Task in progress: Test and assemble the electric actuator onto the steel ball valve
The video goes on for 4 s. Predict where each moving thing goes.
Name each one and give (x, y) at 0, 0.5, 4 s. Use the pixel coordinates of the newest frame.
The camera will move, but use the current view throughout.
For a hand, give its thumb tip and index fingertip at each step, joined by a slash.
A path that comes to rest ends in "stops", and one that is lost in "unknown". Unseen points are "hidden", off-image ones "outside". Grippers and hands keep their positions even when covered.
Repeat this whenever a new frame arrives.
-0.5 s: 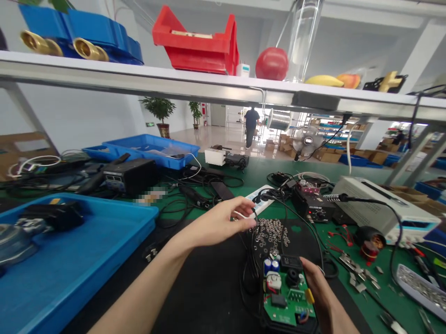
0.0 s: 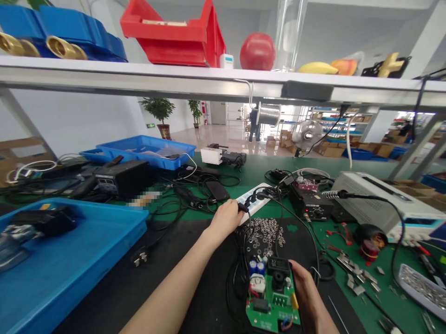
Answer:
black electric actuator with green circuit board: (272, 297) (272, 298) outside
black power plug with cord: (240, 207) (242, 206) (203, 241)
left hand: (245, 211)/(241, 205) (242, 215)/(238, 207) outside/(231, 304)
right hand: (287, 256)/(276, 267) (286, 255)/(276, 262) outside

